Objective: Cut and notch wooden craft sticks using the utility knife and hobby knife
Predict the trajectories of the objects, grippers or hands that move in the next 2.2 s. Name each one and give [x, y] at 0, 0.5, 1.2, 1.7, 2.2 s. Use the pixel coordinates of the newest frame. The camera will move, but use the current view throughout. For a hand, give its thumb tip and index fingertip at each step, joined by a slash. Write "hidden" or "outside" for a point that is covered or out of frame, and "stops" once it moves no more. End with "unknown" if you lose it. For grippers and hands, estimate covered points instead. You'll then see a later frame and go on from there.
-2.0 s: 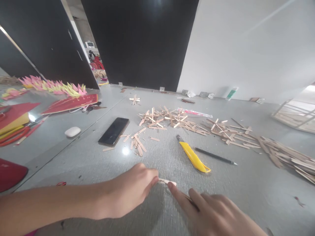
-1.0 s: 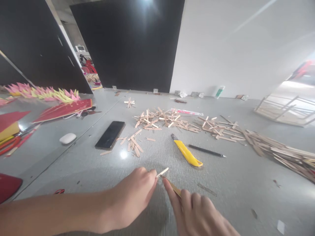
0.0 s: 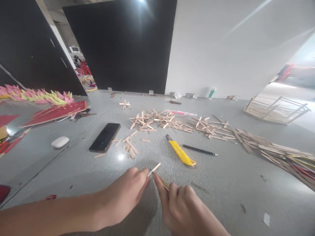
wooden craft stick: [152, 171] [153, 166] [159, 173] [161, 178] [159, 178]
slim gold hobby knife: [167, 187] [169, 184] hidden hidden [169, 194]
left hand: [146, 180]/[143, 191] [148, 169]/[142, 180] [155, 174]/[150, 182] [159, 183]/[151, 194] [157, 178]/[152, 192]
right hand: [171, 198]/[157, 177] [174, 193]/[159, 172] unknown

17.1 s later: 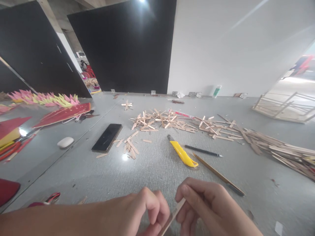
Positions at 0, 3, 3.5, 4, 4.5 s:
wooden craft stick: hidden [178, 214] [174, 185] [165, 184] [163, 173]
yellow utility knife: [182, 153] [182, 153] [182, 153] [190, 146] [199, 161]

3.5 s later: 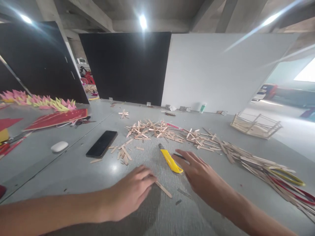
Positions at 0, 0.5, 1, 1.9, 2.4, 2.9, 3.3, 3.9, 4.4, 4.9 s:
wooden craft stick: [161, 187] [154, 189] [152, 178] [152, 189] [155, 195] [154, 198] stops
yellow utility knife: [170, 160] [176, 153] [182, 165] [189, 171] [191, 173] [189, 186] [190, 188] [189, 191] stops
left hand: [150, 185]/[161, 183] [147, 181]/[148, 187] [147, 187]/[149, 188] [151, 204]/[160, 178] [152, 211]/[163, 185] [155, 215]/[161, 193] [156, 217]/[161, 191] [156, 221]/[163, 190] [154, 223]/[167, 187] [157, 225]/[167, 189]
right hand: [195, 170]/[170, 156] [182, 156]/[177, 152] [181, 158]/[180, 160] [175, 182]/[181, 189] [165, 183]/[168, 187] [157, 189]/[162, 194] [158, 190]/[163, 197] [157, 191]/[162, 198] [156, 189]/[165, 199] [157, 190]/[165, 199]

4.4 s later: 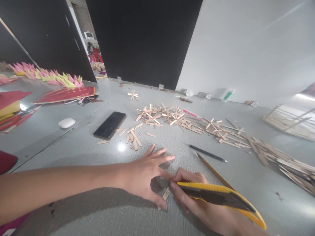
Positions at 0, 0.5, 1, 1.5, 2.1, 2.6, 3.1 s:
wooden craft stick: [166, 194] [166, 194] [166, 194] [166, 193] [164, 182] [167, 193] [164, 187]
yellow utility knife: [218, 198] [217, 197] [212, 195] [213, 197] [216, 188] [217, 194] hidden
left hand: [168, 222]/[182, 182] [171, 225]/[183, 185] [169, 224]/[179, 188] [168, 220]/[180, 184] [167, 211]/[177, 172] [172, 224]/[180, 183] [164, 178]/[171, 172]

